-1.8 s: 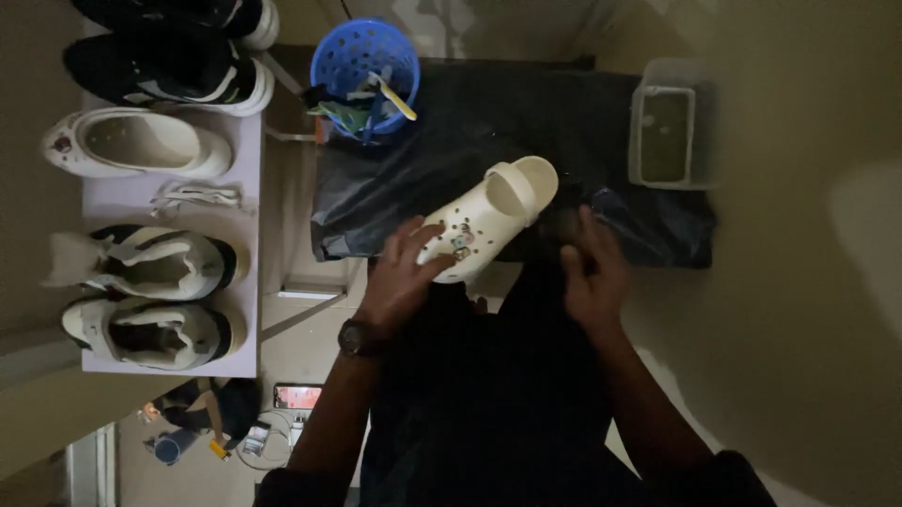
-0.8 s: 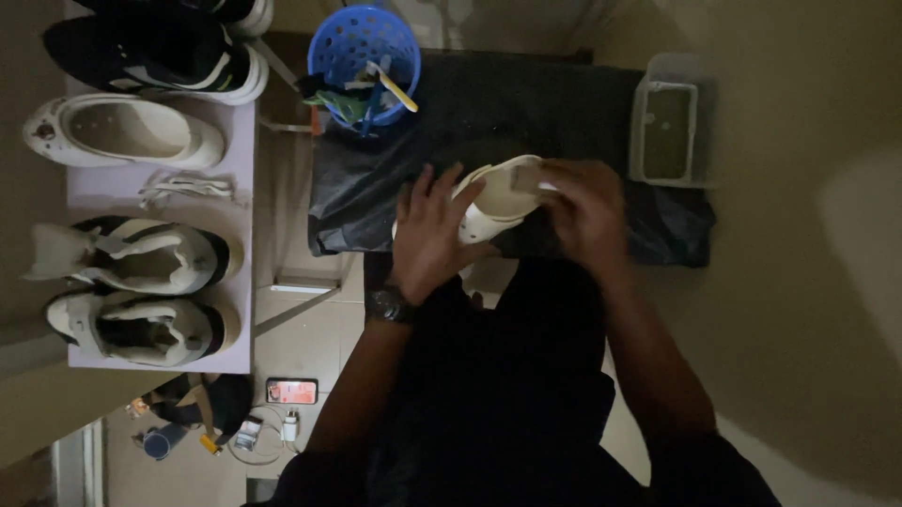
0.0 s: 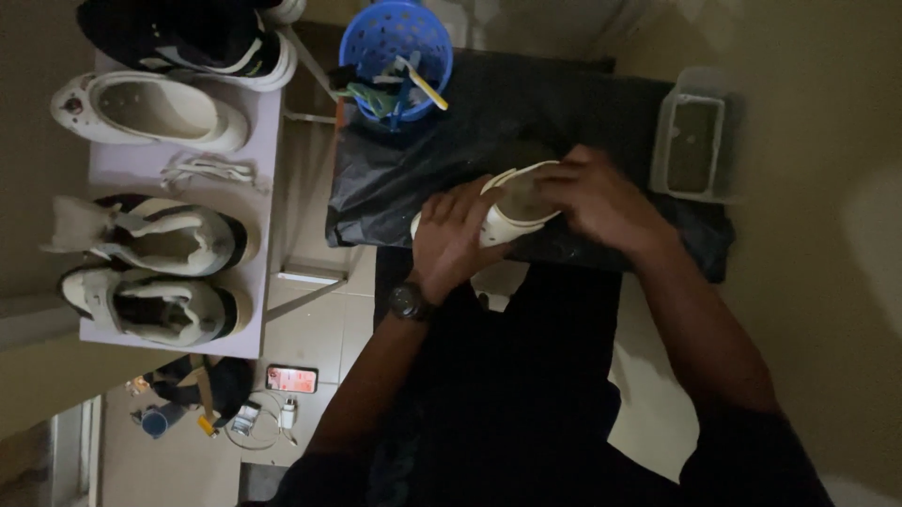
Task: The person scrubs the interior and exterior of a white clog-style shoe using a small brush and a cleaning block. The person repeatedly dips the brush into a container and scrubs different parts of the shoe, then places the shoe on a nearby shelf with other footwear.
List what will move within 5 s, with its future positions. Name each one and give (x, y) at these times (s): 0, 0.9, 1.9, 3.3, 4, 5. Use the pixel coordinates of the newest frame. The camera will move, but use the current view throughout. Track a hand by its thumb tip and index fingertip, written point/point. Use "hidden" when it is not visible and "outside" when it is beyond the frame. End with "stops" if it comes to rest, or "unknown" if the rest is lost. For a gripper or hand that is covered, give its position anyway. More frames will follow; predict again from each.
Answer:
wooden scrub brush: (544, 192) (527, 199) (545, 208) (533, 196) (553, 211) (511, 221)
left hand: (510, 241)/(504, 184) (514, 241)/(504, 182) (512, 244)/(505, 186) (512, 239)/(505, 184) (522, 240)/(495, 176) (512, 222)/(492, 181)
right hand: (545, 216)/(538, 205) (522, 216)/(509, 211) (539, 216)/(526, 209) (539, 202)/(533, 193) (556, 222)/(558, 183) (513, 232)/(501, 206)

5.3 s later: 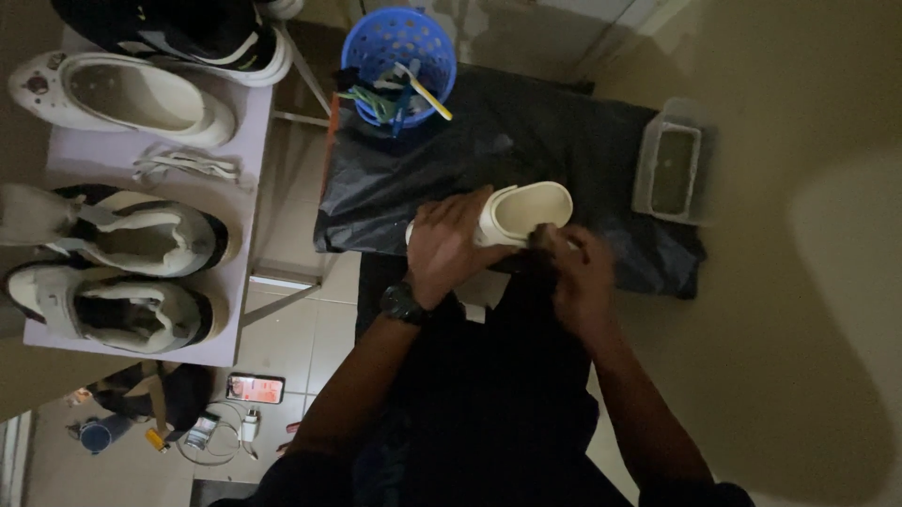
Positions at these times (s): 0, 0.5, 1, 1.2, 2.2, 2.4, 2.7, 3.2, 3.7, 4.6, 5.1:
wooden scrub brush: (550, 246) (494, 227) (533, 191) (541, 189) (506, 193) (491, 196) (484, 194) (540, 193) (493, 195) (533, 214) (460, 246)
left hand: (521, 244)/(491, 185) (498, 237)/(485, 198) (517, 245)/(489, 186) (516, 246)/(486, 186) (518, 237)/(486, 194) (505, 229)/(484, 208) (498, 227)/(481, 211) (522, 243)/(492, 183) (502, 232)/(478, 206) (522, 238)/(491, 181) (502, 223)/(478, 180)
right hand: (547, 244)/(543, 215) (486, 237)/(482, 209) (529, 204)/(521, 170) (539, 194)/(531, 170) (497, 227)/(499, 205) (498, 205)/(481, 179) (492, 201)/(477, 174) (547, 200)/(544, 169) (495, 203)/(479, 177) (544, 220)/(525, 200) (477, 252)/(445, 235)

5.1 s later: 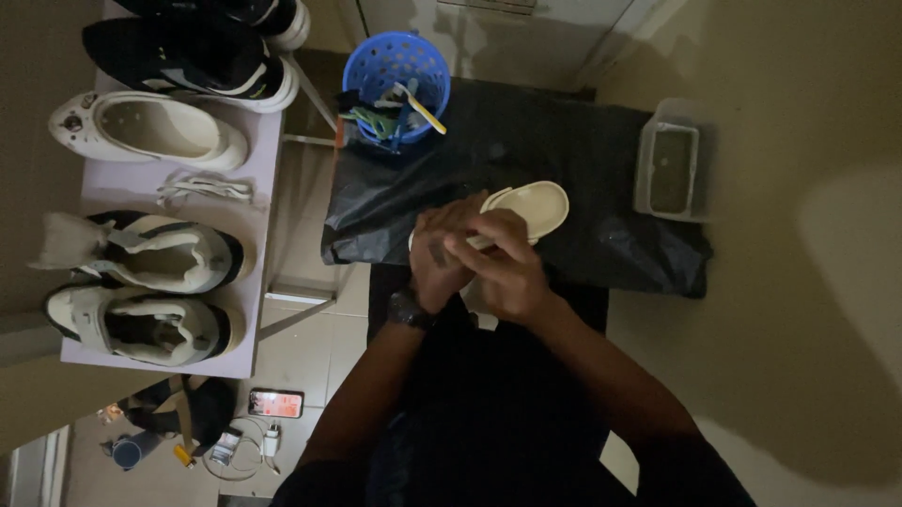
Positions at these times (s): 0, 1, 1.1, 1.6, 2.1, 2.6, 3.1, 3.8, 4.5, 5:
wooden scrub brush: (457, 251) (483, 254) (509, 225) (559, 265) (517, 217) (522, 219) (544, 254) (498, 175) (524, 240) (504, 166)
left hand: (502, 229)/(476, 189) (500, 235)/(485, 194) (506, 233)/(484, 194) (524, 245)/(490, 190) (508, 233)/(488, 191) (510, 237)/(489, 194) (521, 242)/(491, 193) (504, 236)/(486, 202) stops
right hand: (473, 256)/(442, 241) (476, 267)/(469, 241) (508, 242)/(496, 221) (554, 274)/(562, 249) (517, 217)/(521, 190) (519, 225)/(524, 196) (539, 261)/(545, 234) (496, 185)/(500, 150) (522, 249)/(525, 222) (501, 178)/(503, 146)

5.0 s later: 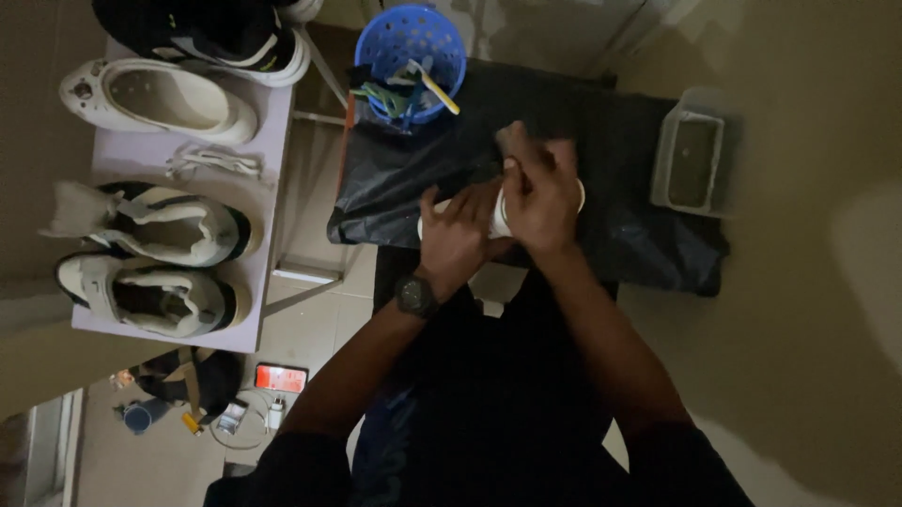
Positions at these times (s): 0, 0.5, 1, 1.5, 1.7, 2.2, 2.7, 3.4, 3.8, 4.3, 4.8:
wooden scrub brush: (517, 151) (532, 223) (513, 212) (515, 146) (518, 188) (542, 229) (522, 148) (559, 212) (521, 157) (516, 167) (560, 221)
right hand: (514, 163)/(517, 129) (531, 233)/(532, 202) (513, 219)/(516, 186) (515, 158)/(511, 126) (519, 196)/(518, 161) (541, 240)/(549, 209) (523, 157)/(524, 123) (561, 220)/(563, 191) (522, 164)/(524, 133) (518, 179)/(516, 148) (561, 232)/(565, 202)

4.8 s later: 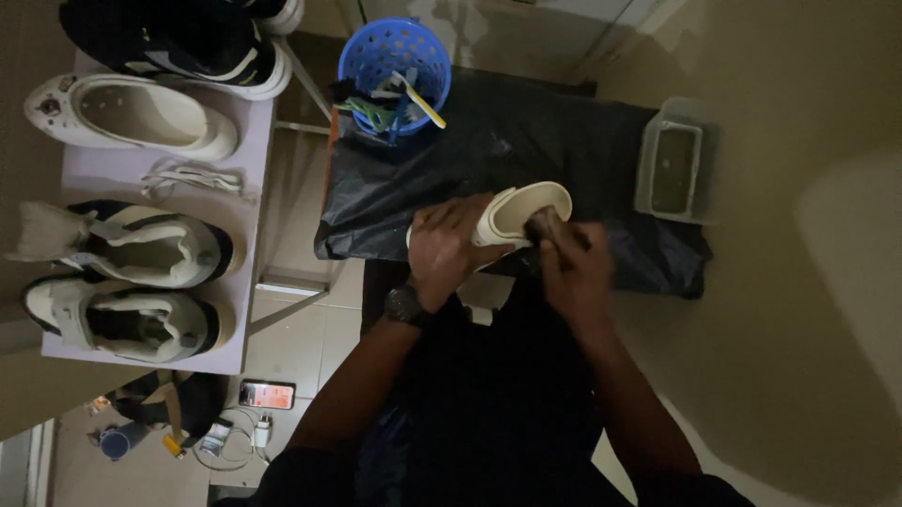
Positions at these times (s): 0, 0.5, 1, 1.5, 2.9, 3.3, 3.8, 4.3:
wooden scrub brush: (548, 232) (508, 168) (513, 182) (502, 202) (596, 242) (570, 235) (525, 217) (558, 214)
right hand: (549, 243)/(552, 214) (514, 176)/(515, 141) (511, 191)/(512, 165) (501, 214)/(492, 184) (610, 226)/(614, 223) (579, 240)/(574, 218) (523, 220)/(502, 213) (565, 223)/(547, 216)

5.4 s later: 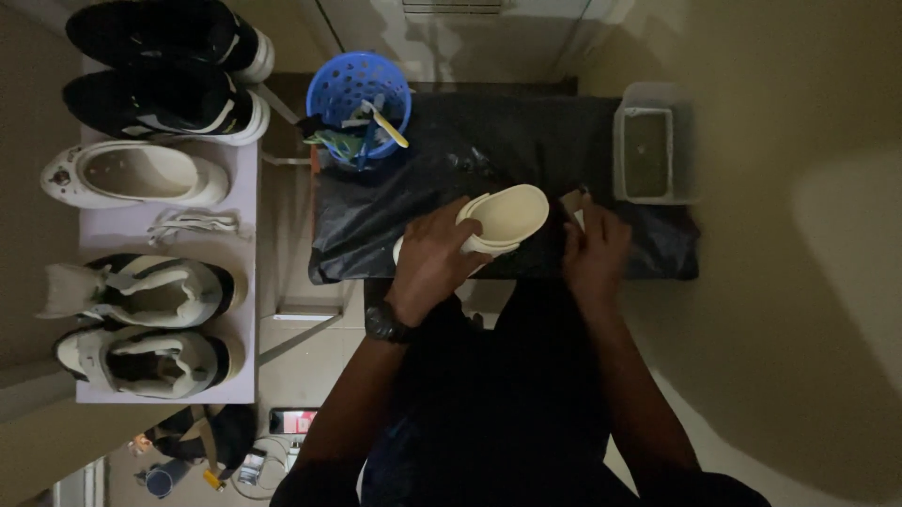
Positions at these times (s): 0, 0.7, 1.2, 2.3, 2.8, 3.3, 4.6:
white clog with charms: (472, 232) (474, 232) (439, 204) (424, 213) (444, 228) (506, 209) (540, 203)
wooden scrub brush: (579, 214) (603, 219) (604, 230) stops
left hand: (496, 252)/(483, 225) (495, 254)/(471, 232) (443, 231)/(407, 215) (442, 239)/(408, 232) (453, 267)/(435, 242) (514, 261)/(466, 194) (542, 259)/(496, 183)
right hand: (570, 224)/(587, 196) (589, 228)/(611, 201) (489, 284)/(477, 276) (477, 247)/(464, 245) (561, 186)/(508, 179) (536, 273)/(551, 241) (552, 278)/(571, 241)

